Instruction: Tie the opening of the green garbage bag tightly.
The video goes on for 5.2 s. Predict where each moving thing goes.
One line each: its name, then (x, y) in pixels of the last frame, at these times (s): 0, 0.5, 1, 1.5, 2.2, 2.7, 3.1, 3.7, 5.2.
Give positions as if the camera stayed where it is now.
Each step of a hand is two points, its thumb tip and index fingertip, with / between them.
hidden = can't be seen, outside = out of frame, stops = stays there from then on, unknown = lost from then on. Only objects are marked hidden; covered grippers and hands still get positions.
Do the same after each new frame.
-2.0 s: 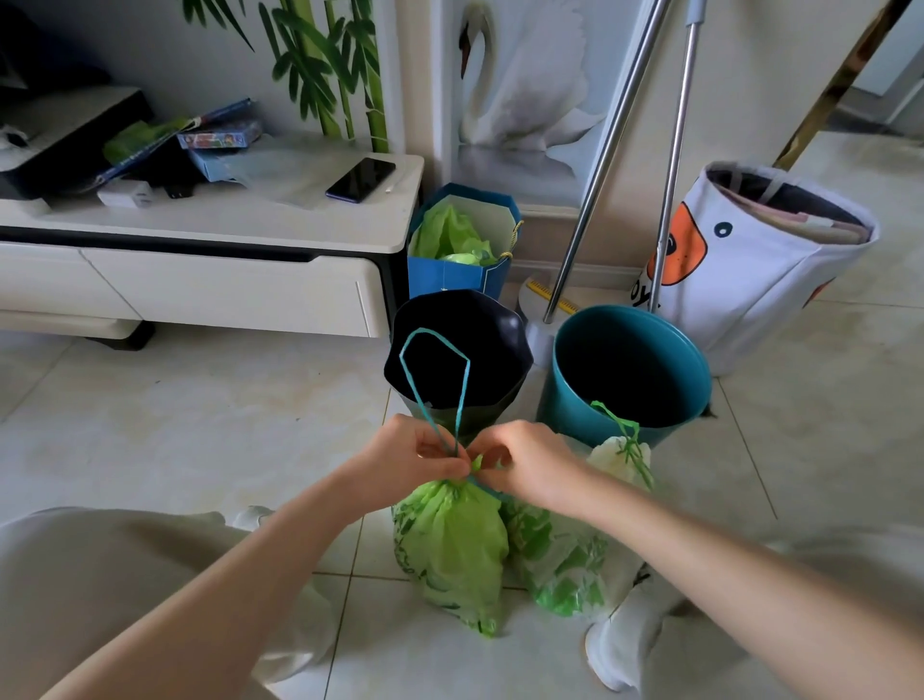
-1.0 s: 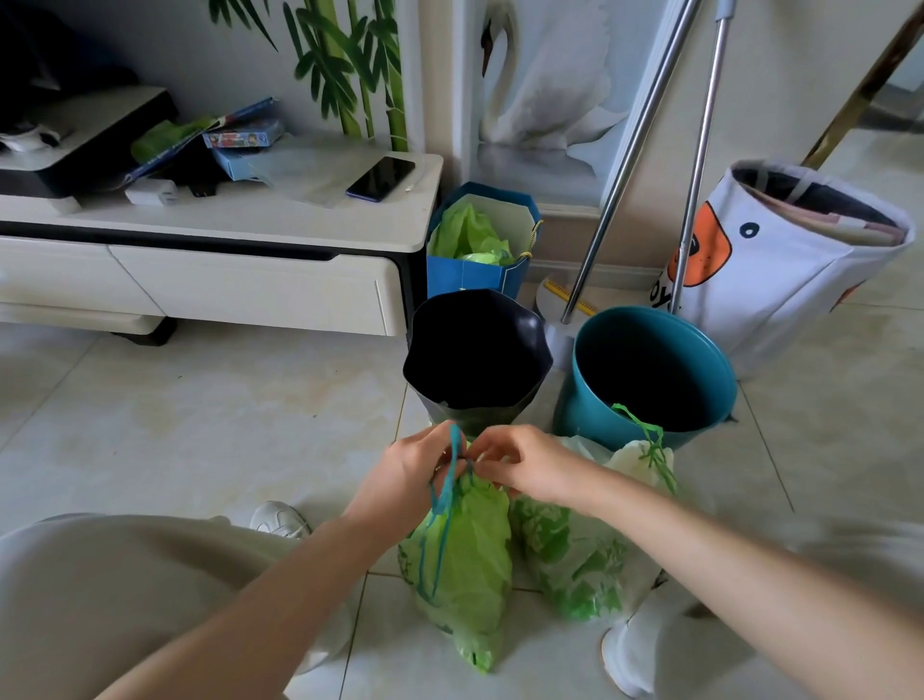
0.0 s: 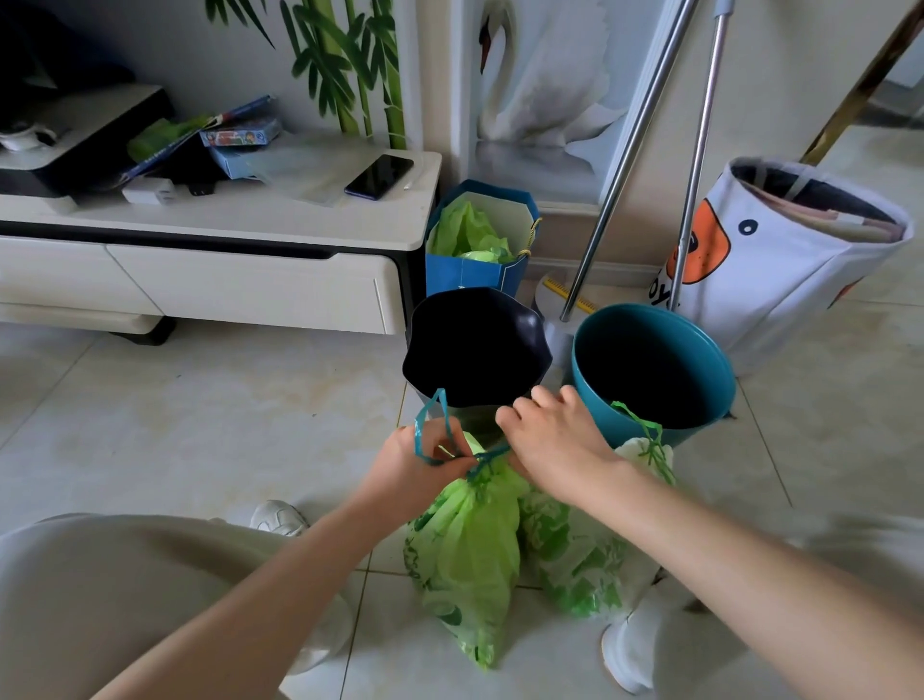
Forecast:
bright green garbage bag with blue drawstring: (465, 554) (461, 551) (465, 553) (469, 553) (495, 547) (494, 537) (498, 538) (501, 544) (501, 534)
left hand: (472, 464)/(465, 465) (451, 457)/(448, 455) (369, 408)/(357, 422) (357, 444)/(344, 453) (532, 346)/(554, 349) (532, 361)/(542, 340) (540, 369)/(549, 349) (556, 377)/(563, 358) (538, 381)/(549, 368)
right hand: (523, 435)/(508, 414) (529, 406)/(523, 424) (589, 379)/(597, 392) (596, 398)/(591, 403) (555, 396)/(534, 392) (683, 435)/(669, 440) (713, 460)/(708, 466) (695, 537)/(702, 540) (687, 398)/(699, 400)

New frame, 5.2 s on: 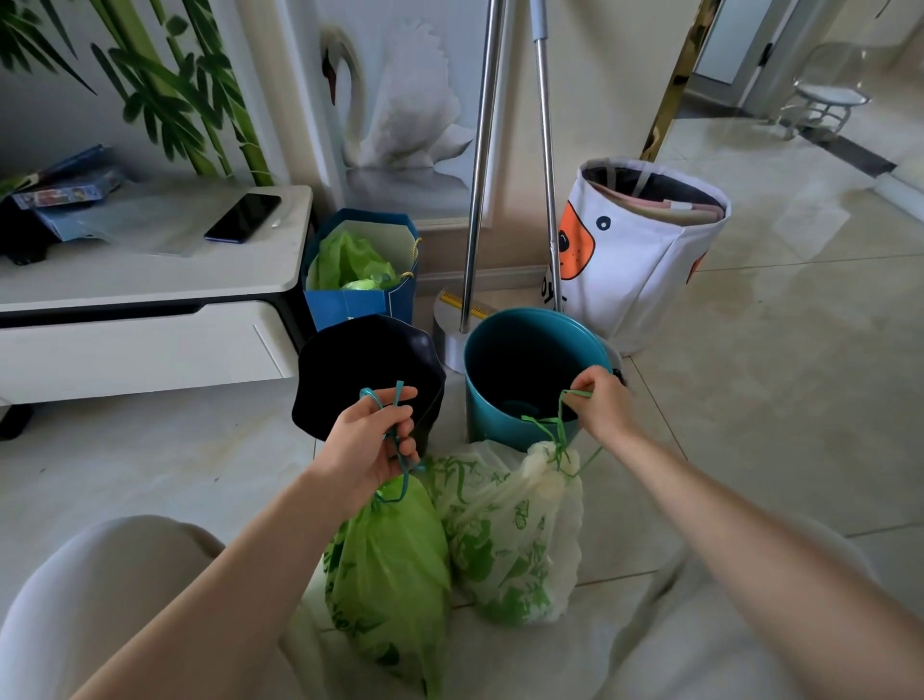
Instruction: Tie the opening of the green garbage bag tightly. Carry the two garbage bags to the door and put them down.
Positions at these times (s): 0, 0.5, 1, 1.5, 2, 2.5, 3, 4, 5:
bright green garbage bag with blue drawstring: (390, 574) (388, 581) (433, 617) (654, 618) (863, 419) outside hidden hidden hidden
white garbage bag with green leaf print: (511, 531) (510, 533) (545, 545) (733, 537) outside outside hidden hidden hidden
left hand: (409, 410)/(420, 394) (416, 422)/(430, 414) (532, 420)/(535, 448) (814, 355)/(801, 382) outside outside unknown
right hand: (563, 393)/(573, 393) (566, 430)/(563, 431) (643, 382)/(657, 384) (868, 333)/(884, 352) outside outside unknown

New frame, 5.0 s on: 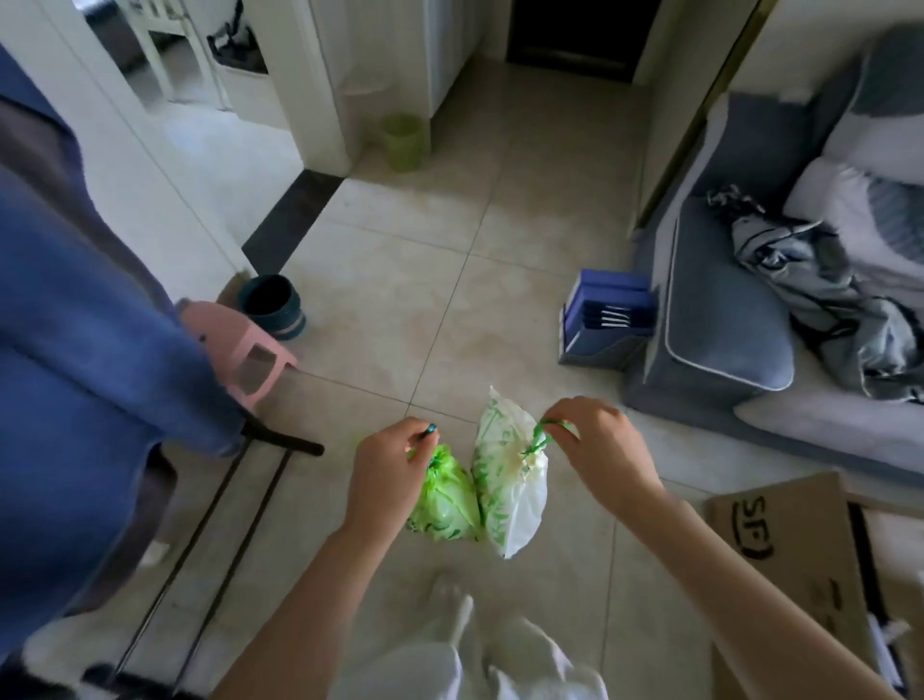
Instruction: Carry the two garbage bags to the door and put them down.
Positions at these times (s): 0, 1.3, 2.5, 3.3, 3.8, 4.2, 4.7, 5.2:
bright green garbage bag with blue drawstring: (439, 497) (501, 41) outside outside outside outside outside outside
white garbage bag with green leaf print: (510, 476) (538, 35) outside outside outside outside outside outside
left hand: (430, 435)/(433, 440) (507, 16)/(508, 21) outside outside outside outside outside outside
right hand: (549, 426)/(544, 425) (568, 4)/(568, 11) outside outside outside outside outside outside

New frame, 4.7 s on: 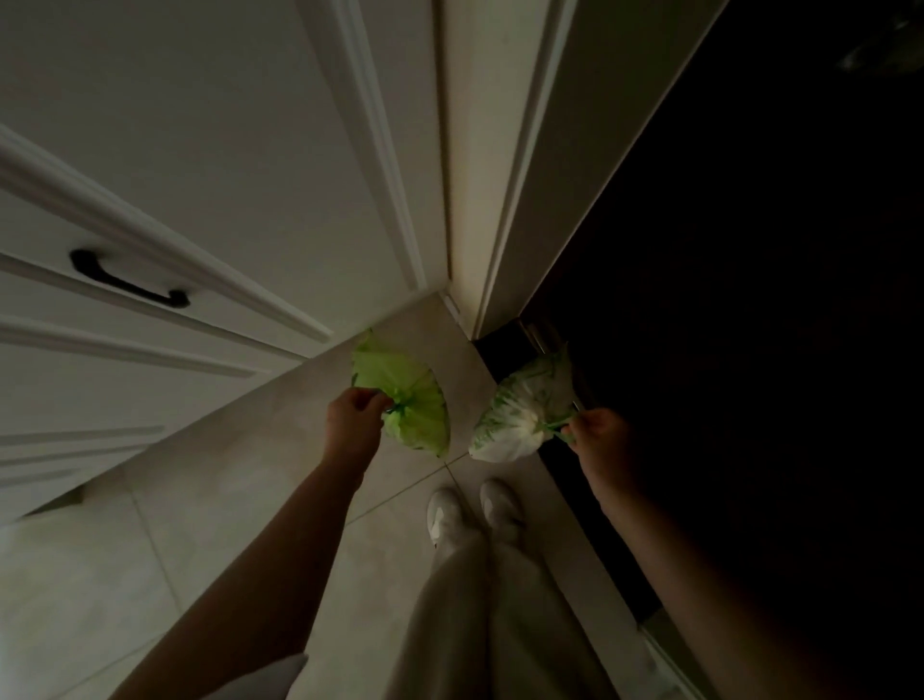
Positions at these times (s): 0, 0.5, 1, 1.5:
bright green garbage bag with blue drawstring: (406, 400) (429, 367) (437, 332) (439, 332)
white garbage bag with green leaf print: (520, 413) (498, 381) (490, 355) (497, 359)
left hand: (387, 397)/(389, 396) (415, 322)/(419, 320) (421, 307)/(425, 305) (411, 311)/(412, 299)
right hand: (573, 426)/(566, 435) (538, 322)/(529, 323) (519, 290)/(512, 297) (533, 290)/(528, 293)

